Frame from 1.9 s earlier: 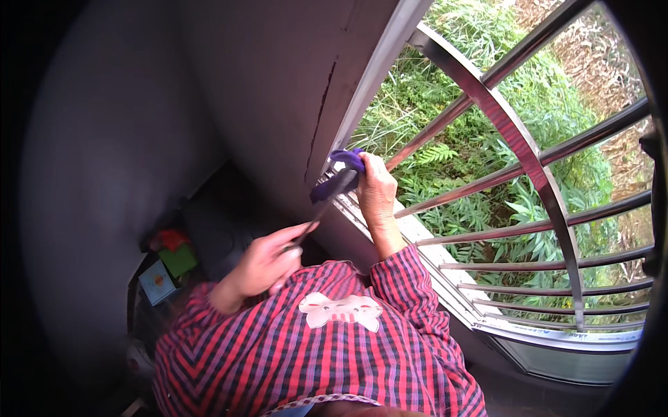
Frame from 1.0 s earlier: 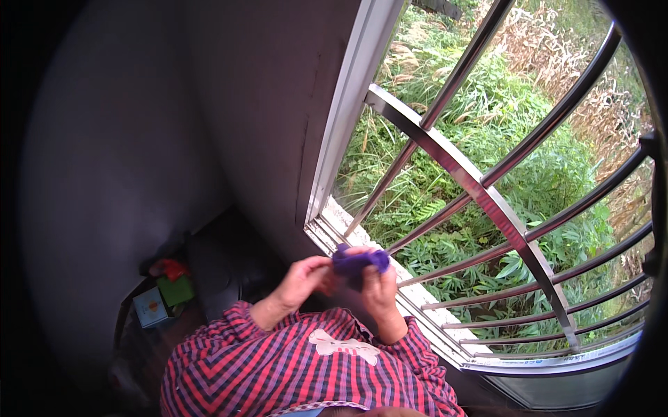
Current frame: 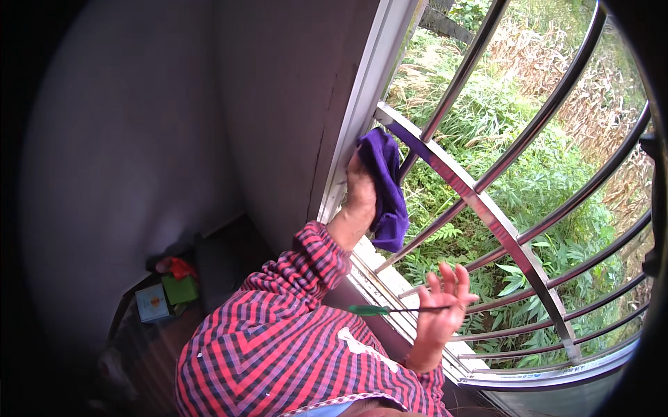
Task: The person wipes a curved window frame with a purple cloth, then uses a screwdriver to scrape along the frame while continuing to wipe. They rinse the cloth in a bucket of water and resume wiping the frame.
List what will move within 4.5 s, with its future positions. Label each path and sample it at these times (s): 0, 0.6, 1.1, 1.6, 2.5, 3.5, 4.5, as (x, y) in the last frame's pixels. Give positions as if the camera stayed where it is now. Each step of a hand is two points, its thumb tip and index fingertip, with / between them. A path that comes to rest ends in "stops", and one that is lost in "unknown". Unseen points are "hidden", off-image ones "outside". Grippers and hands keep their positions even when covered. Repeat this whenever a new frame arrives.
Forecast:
purple cloth: (386, 188) (386, 167) (384, 167) (384, 170) (414, 205) (436, 222) (445, 203)
green-handled screwdriver: (395, 310) (393, 342) (401, 351) (395, 341) (388, 357) (372, 353) (394, 350)
left hand: (369, 151)/(378, 140) (365, 124)/(381, 119) (361, 139)/(364, 128) (359, 138)/(370, 126) (399, 168)/(421, 159) (442, 202)/(449, 197) (442, 198)/(444, 191)
right hand: (481, 296)/(460, 265) (464, 311)/(444, 301) (459, 325)/(443, 320) (449, 309)/(432, 308) (447, 327)/(431, 326) (434, 326)/(417, 324) (458, 326)/(440, 324)

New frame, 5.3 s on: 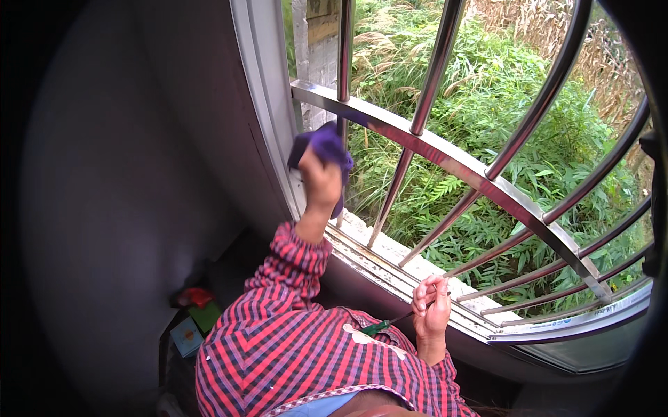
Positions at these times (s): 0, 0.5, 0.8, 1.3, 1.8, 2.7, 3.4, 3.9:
purple cloth: (328, 154) (362, 165) (348, 228) (357, 249) (426, 179) (398, 248) (501, 217) (473, 226)
green-handled screwdriver: (399, 318) (386, 323) (387, 325) (403, 326) (404, 321) (380, 321) (409, 340) (417, 338)
left hand: (333, 148)/(337, 145) (349, 157)/(357, 154) (352, 226)/(349, 221) (352, 241)/(360, 235) (429, 167)/(428, 161) (396, 241)/(401, 238) (501, 202)/(496, 203) (485, 202)/(491, 186)
right hand: (450, 280)/(430, 284) (430, 281)/(412, 287) (425, 284)/(408, 289) (447, 289)/(431, 292) (457, 287)/(438, 288) (440, 306)/(420, 303) (470, 325)/(451, 322) (471, 318)/(455, 316)

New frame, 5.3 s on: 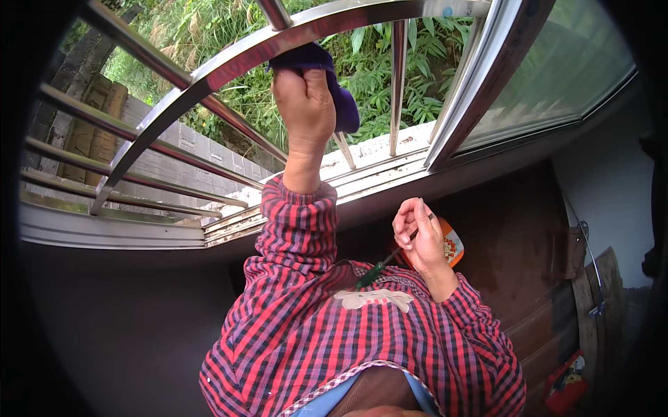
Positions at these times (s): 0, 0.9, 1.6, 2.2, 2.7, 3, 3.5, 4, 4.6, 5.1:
purple cloth: (326, 83) (370, 127) (403, 127) (445, 102) (483, 70) (454, 114) (415, 141) hidden outside (440, 14)
green-handled screwdriver: (388, 259) (394, 263) (405, 251) (420, 252) (441, 246) (442, 245) (425, 247) (437, 250) (465, 251) (440, 262)
left hand: (317, 64)/(319, 63) (373, 124)/(374, 105) (417, 134)/(410, 129) (442, 105)/(449, 83) (477, 58)/(484, 47) (453, 112)/(461, 105) (426, 155)/(430, 142) unknown
right hand: (425, 200)/(405, 212) (432, 210)/(412, 220) (449, 200)/(429, 209) (458, 207)/(438, 214) (483, 210)/(463, 214) (479, 206)/(461, 210) (467, 196)/(447, 202) (497, 209)/(472, 210) (524, 219)/(504, 218) (498, 219)/(478, 221)

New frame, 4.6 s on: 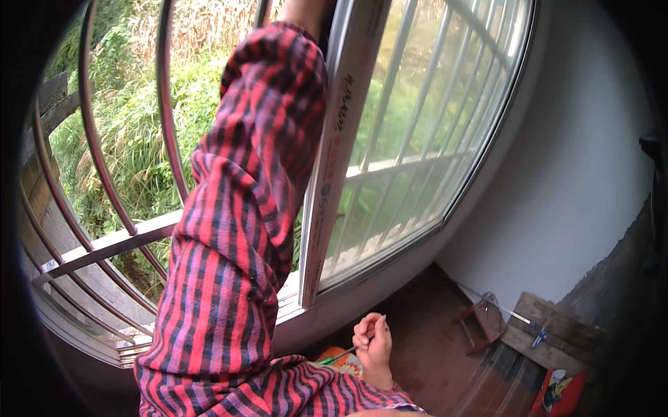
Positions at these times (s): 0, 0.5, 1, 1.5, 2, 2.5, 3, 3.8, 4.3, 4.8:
purple cloth: (301, 140) (292, 186) (291, 208) (238, 310) (258, 327) (301, 295) (298, 295) (161, 342) (275, 314) (273, 314)
green-handled screwdriver: (344, 353) (326, 366) (317, 383) (311, 375) (336, 383) (348, 381) (341, 380) (328, 377) (351, 386) (331, 380)
left hand: outside (324, 123)/(330, 119) (313, 165)/(311, 179) (215, 275)/(225, 266) (268, 316)/(269, 302) (305, 308)/(304, 295) (304, 305)/(305, 300) (163, 345)/(163, 335) (302, 307)/(304, 297) (305, 310)/(305, 306)
right hand: (387, 316)/(369, 321) (365, 324)/(348, 329) (356, 339)/(338, 346) (349, 332)/(331, 340) (360, 333)/(346, 342) (374, 342)/(359, 348) (364, 337)/(351, 344) (351, 332)/(338, 339) (375, 345)/(362, 350) (353, 340)/(340, 345)

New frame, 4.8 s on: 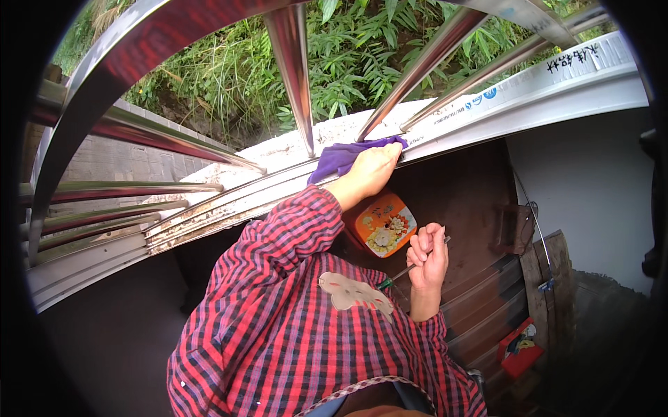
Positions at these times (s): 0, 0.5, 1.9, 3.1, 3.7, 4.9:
purple cloth: (348, 157) (267, 183) (336, 172) (197, 214) (328, 177) (151, 239)
green-handled screwdriver: (405, 272) (378, 270) (417, 290) (383, 276) (424, 280) (295, 244)
left hand: (393, 161)/(394, 155) (286, 202)/(295, 185) (389, 180)/(398, 168) (216, 216)/(217, 203) (389, 170)/(391, 162) (172, 244)/(169, 237)
right hand: (445, 228)/(431, 231) (424, 225)/(407, 229) (465, 256)/(452, 256) (426, 232)/(411, 235) (465, 246)/(453, 247) (285, 246)/(280, 254)

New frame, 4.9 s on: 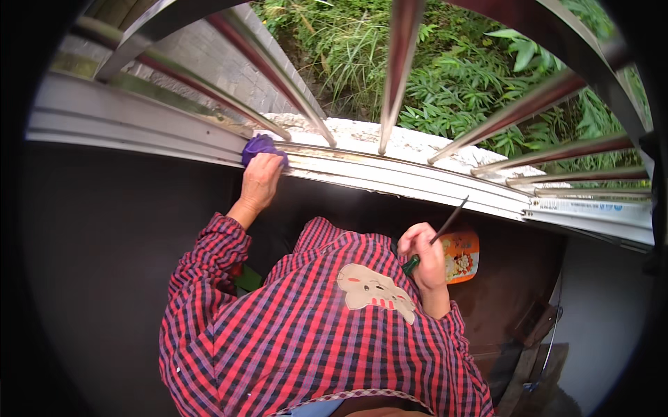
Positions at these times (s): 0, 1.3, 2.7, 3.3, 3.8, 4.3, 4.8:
purple cloth: (261, 150) (291, 158) (259, 158) (260, 158) stops
green-handled screwdriver: (435, 237) (386, 208) (406, 170) (400, 165) (369, 165) (371, 160) (396, 163)
left hand: (282, 167)/(283, 159) (324, 170)/(328, 158) (298, 156)/(294, 155) (299, 156)/(295, 153) (302, 157)/(297, 153) (302, 157)/(298, 153) (295, 155)/(290, 149)
right hand: (428, 234)/(412, 238) (369, 228)/(360, 234) (421, 180)/(418, 172) (422, 180)/(416, 173) (393, 173)/(391, 168) (393, 171)/(394, 167) (413, 174)/(416, 172)

